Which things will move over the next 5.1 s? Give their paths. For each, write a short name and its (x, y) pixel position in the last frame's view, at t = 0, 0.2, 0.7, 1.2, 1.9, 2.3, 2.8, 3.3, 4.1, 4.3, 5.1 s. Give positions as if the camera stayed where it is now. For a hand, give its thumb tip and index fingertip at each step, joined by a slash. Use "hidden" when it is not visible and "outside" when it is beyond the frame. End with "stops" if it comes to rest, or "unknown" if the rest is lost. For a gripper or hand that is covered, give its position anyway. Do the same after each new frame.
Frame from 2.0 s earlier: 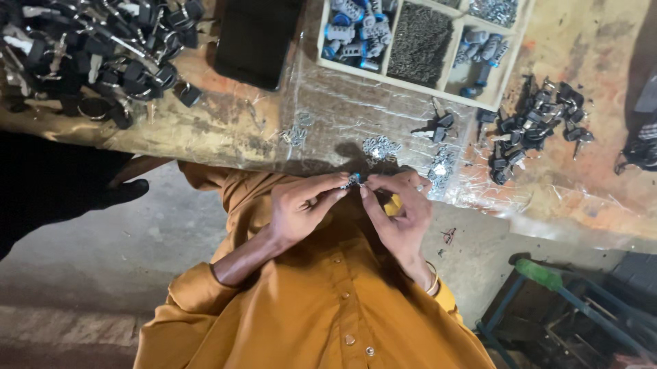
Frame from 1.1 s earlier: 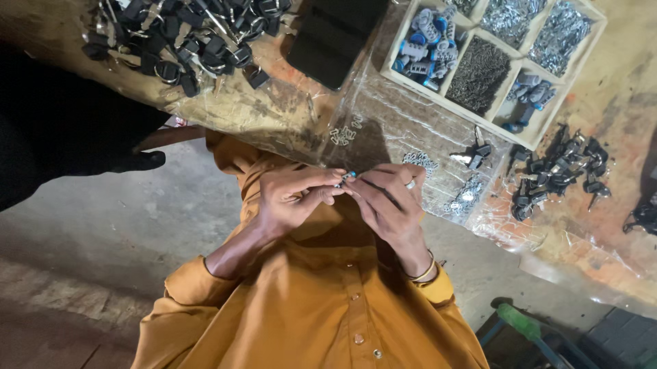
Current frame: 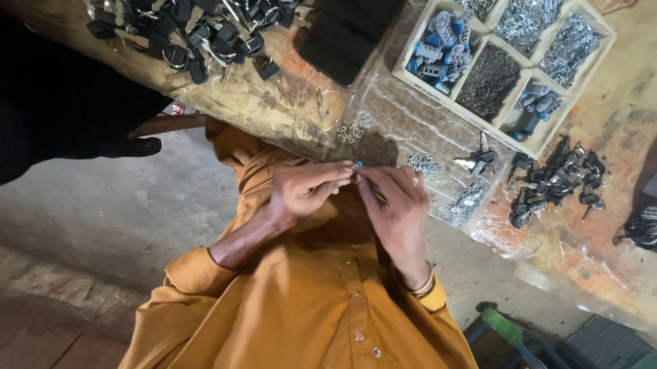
grey lock cylinder with blue cap: (355, 169) (343, 165) (343, 163) (341, 164) (363, 178) (379, 181) (379, 181) (357, 167) (361, 169) (360, 169) (341, 159)
left hand: (338, 176)/(347, 167) (329, 175)/(335, 163) (327, 171)/(333, 161) (327, 172)/(331, 161) (351, 185)/(355, 174) (366, 189)/(370, 178) (363, 189)/(371, 180) (346, 178)/(349, 165) (349, 177)/(352, 164) (350, 179)/(353, 164) (328, 169)/(330, 158)
right hand: (361, 180)/(366, 173) (377, 160)/(373, 144) (357, 183)/(385, 153) (360, 154)/(367, 126) (386, 201)/(390, 196) (397, 192)/(410, 182) (381, 193)/(397, 183) (371, 193)/(375, 186) (372, 181)/(376, 173) (371, 177)/(375, 168) (361, 164)/(367, 144)

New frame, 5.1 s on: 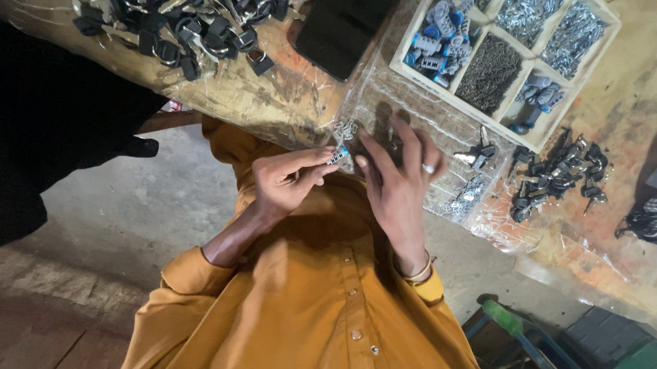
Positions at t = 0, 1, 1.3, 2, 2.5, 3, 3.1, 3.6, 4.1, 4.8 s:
grey lock cylinder with blue cap: (338, 156) (350, 166) (336, 160) (341, 161) (378, 179) stops
left hand: (325, 166)/(327, 154) (341, 177)/(340, 164) (325, 169)/(324, 157) (329, 171)/(330, 158) (367, 189)/(372, 175) (371, 187)/(377, 173) (371, 187)/(376, 174) (367, 186)/(372, 173) stops
right hand: (359, 160)/(364, 140) (359, 177)/(380, 168) (346, 184)/(359, 171) (350, 182)/(355, 174) (396, 182)/(402, 176) (391, 190)/(404, 178) (388, 190)/(398, 181) (388, 186)/(393, 179) (396, 196)/(393, 186) (389, 189)/(403, 186)

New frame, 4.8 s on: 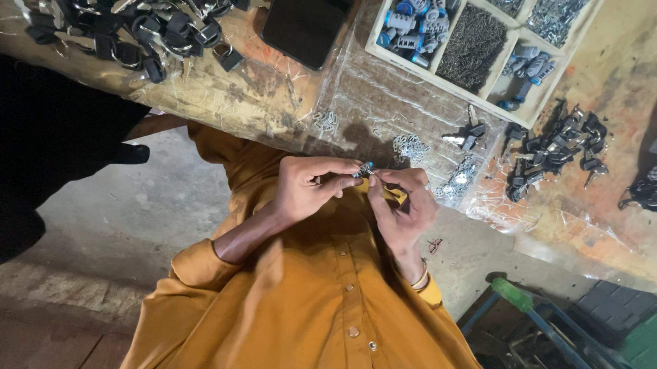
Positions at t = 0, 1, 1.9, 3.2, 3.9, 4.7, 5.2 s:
grey lock cylinder with blue cap: (363, 169) (351, 162) (351, 157) (384, 181) (389, 184) (388, 177) (388, 177)
left hand: (351, 179)/(355, 166) (340, 171)/(342, 159) (341, 167)/(341, 154) (373, 191)/(376, 178) (373, 192)/(380, 184) (379, 185)/(379, 172) (373, 186)/(378, 174)
right hand: (375, 179)/(388, 175) (374, 189)/(372, 174) (364, 188)/(388, 165) (400, 194)/(407, 197) (389, 200)/(398, 197) (410, 199)/(418, 194) (390, 190)/(425, 177)

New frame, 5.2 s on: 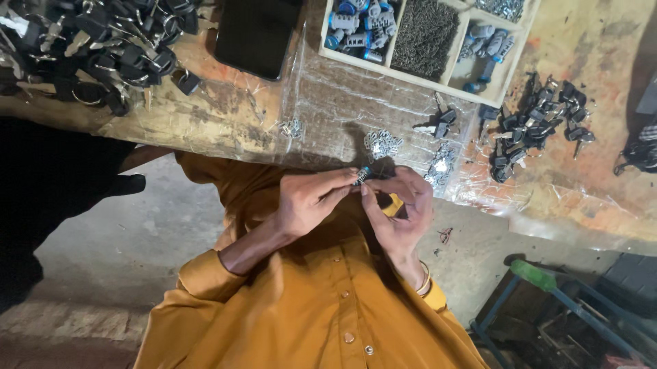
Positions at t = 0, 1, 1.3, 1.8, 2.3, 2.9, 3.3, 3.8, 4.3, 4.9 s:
grey lock cylinder with blue cap: (361, 175) (362, 176) (360, 175) (359, 191) hidden hidden hidden hidden hidden hidden
bunch of black-headed keys: (440, 122) (446, 186) (397, 175) (395, 190) hidden hidden hidden hidden hidden hidden
bunch of black-headed keys: hidden hidden hidden hidden hidden hidden hidden (525, 133) (489, 127) (445, 118)
grey lock cylinder with blue cap: hidden hidden hidden hidden hidden hidden hidden hidden (481, 39) (436, 42)
left hand: (349, 186)/(351, 174) (356, 177)/(360, 166) (354, 175)/(360, 165) (358, 200)/(351, 184) (345, 201)/(337, 185) (349, 157)/(349, 143) (426, 99)/(435, 80) (458, 34)/(471, 29) (477, 43)/(477, 37) (428, 41)/(439, 28)
right hand: (365, 189)/(397, 171) (458, 174)/(463, 164) (396, 182)/(403, 165) (380, 200)/(378, 187) outside (506, 128)/(515, 111) (501, 149)/(503, 122) (527, 136)/(544, 125) (532, 99)/(546, 91) (444, 126)/(458, 114)

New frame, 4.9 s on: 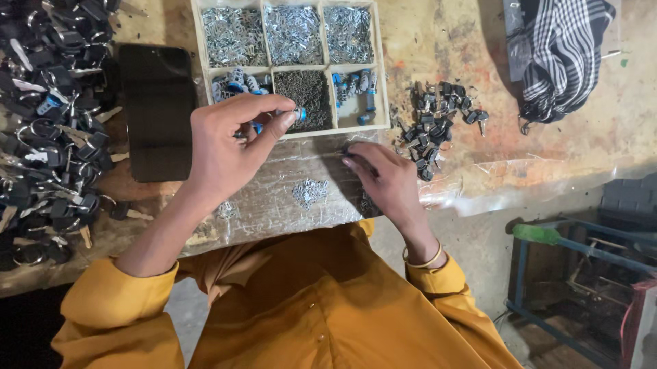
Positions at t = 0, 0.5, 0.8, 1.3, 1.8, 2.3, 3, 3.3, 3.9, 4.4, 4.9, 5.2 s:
grey lock cylinder with blue cap: (294, 115) (279, 101) (285, 101) (288, 99) (287, 99) (288, 98) (288, 103) (286, 104) (283, 105) (285, 110) stops
grey lock cylinder with blue cap: (255, 128) (236, 128) (247, 133) (251, 129) (250, 129) (248, 129) hidden hidden hidden hidden hidden hidden
left hand: (288, 116)/(291, 105) (275, 112)/(273, 91) (281, 113)/(279, 92) (283, 112)/(282, 92) (282, 110)/(276, 87) (283, 114)/(279, 92) (286, 117)/(280, 98) (286, 116)/(278, 100) (283, 115)/(275, 101) (285, 119)/(279, 104) stops
right hand: (348, 162)/(353, 150) (306, 114)/(309, 102) (311, 99)/(311, 92) (311, 100)/(306, 91) (309, 103)/(304, 90) (309, 87)/(308, 76) (304, 97)/(294, 92) (298, 99)/(290, 92) (297, 104)/(288, 91) (298, 109)/(289, 100) (300, 112)/(291, 103) (300, 117)/(294, 103)

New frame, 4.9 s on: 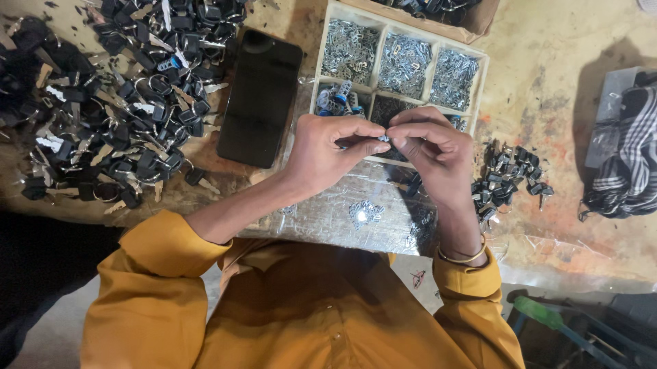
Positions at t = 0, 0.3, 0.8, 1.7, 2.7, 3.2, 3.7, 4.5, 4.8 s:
right hand: (395, 142)/(393, 133) (393, 147)/(394, 133) (398, 142)/(398, 126) (394, 142)/(394, 133) (395, 134)/(395, 126) (395, 140)/(399, 126) (407, 128)/(411, 121) (400, 134)/(400, 122) (404, 126)/(406, 123)

